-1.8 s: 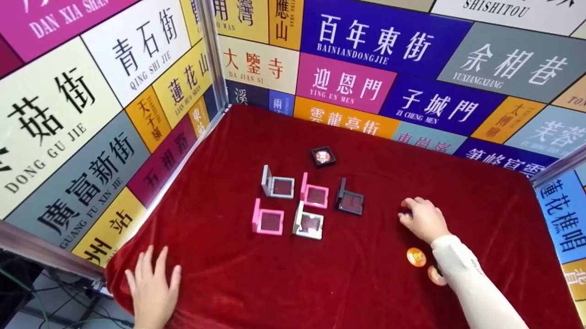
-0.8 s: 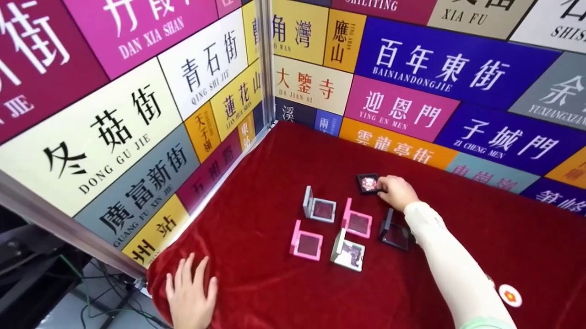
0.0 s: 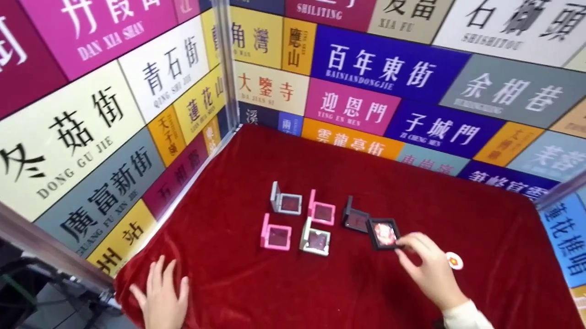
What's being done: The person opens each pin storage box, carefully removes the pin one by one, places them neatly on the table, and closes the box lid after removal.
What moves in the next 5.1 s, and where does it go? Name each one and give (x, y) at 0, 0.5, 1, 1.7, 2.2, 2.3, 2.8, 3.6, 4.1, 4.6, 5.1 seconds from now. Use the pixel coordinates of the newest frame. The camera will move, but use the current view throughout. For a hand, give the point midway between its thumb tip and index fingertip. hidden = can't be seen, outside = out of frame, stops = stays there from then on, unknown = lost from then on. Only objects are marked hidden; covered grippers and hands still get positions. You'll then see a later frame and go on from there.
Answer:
black pin box: (384, 234) (370, 289) (385, 294) (378, 297) (369, 293) (371, 297) (366, 296) (355, 292) (360, 285) (369, 259) (367, 252)
round red and white pin: (385, 234) (370, 287) (386, 294) (376, 297) (367, 294) (368, 297) (363, 297) (352, 292) (358, 284) (371, 260) (369, 253)
left hand: (190, 264) (352, 283) (383, 290) (392, 293) (387, 293) (388, 295) (385, 296) (375, 292) (377, 279) (368, 245) (361, 239)
right hand: (401, 243) (391, 298) unknown

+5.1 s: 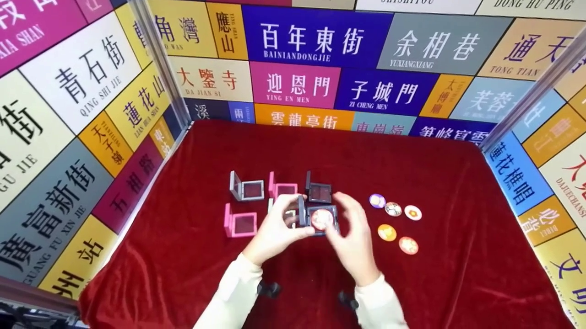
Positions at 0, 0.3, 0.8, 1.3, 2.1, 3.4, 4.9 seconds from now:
round red and white pin: (321, 219) (321, 226) (360, 219) (363, 221) stops
left hand: (314, 208) (316, 216) (322, 216) (322, 211) (280, 280) (277, 288) (274, 228)
right hand: (333, 205) (321, 219) (360, 214) (367, 217) (321, 217) (337, 229) (329, 191)

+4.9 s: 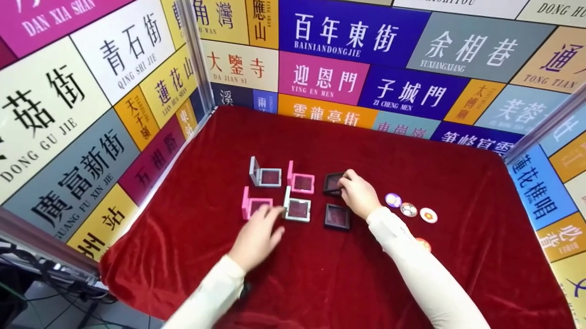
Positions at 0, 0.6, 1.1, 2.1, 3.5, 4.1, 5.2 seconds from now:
left hand: (291, 215) (294, 205) (297, 205) (312, 213) (315, 223) (315, 224) (271, 195)
right hand: (347, 185) (351, 190) (350, 190) (351, 190) (296, 183) (315, 189) (317, 189)

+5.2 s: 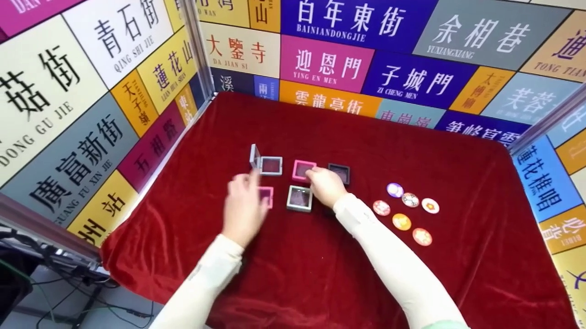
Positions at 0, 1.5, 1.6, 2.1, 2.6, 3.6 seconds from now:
left hand: (271, 183) (276, 200) (277, 201) stops
right hand: (318, 177) (319, 178) (318, 178) (317, 178) (271, 169) (282, 172)

